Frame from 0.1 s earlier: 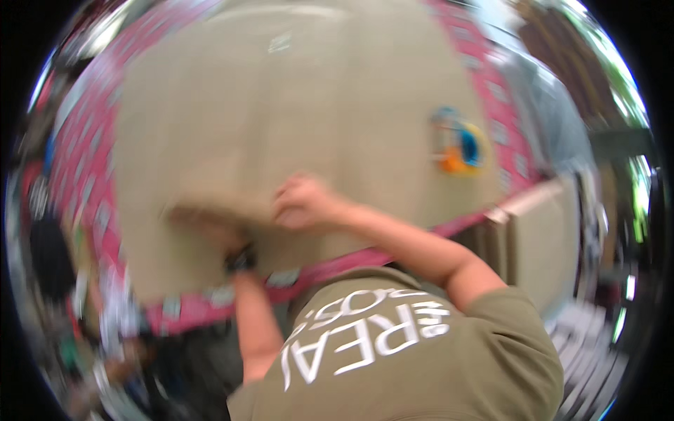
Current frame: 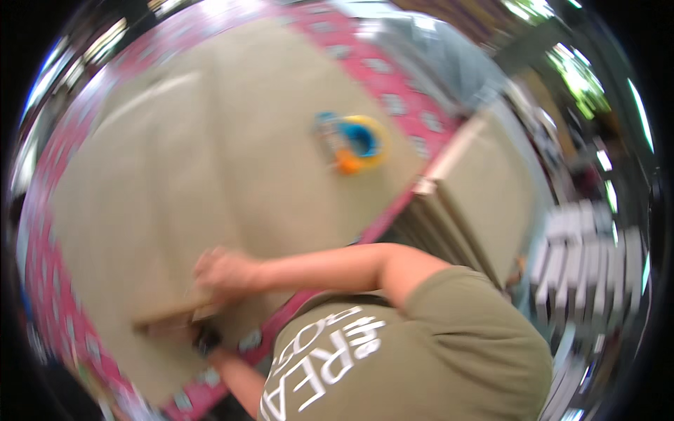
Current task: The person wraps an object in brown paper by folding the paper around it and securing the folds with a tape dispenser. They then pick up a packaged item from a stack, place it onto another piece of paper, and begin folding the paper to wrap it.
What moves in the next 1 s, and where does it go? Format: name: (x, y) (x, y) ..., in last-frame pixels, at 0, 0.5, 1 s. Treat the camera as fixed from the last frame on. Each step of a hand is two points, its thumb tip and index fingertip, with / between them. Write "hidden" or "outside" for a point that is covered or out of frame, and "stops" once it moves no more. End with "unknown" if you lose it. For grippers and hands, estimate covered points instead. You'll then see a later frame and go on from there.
parcel wrapped in brown paper: (163, 200) (162, 181) (170, 172)
left hand: (160, 306)/(143, 310) (163, 322)/(164, 311) (149, 289)/(129, 281)
right hand: (217, 297)/(208, 286) (209, 298)/(197, 288) (197, 291)/(202, 280)

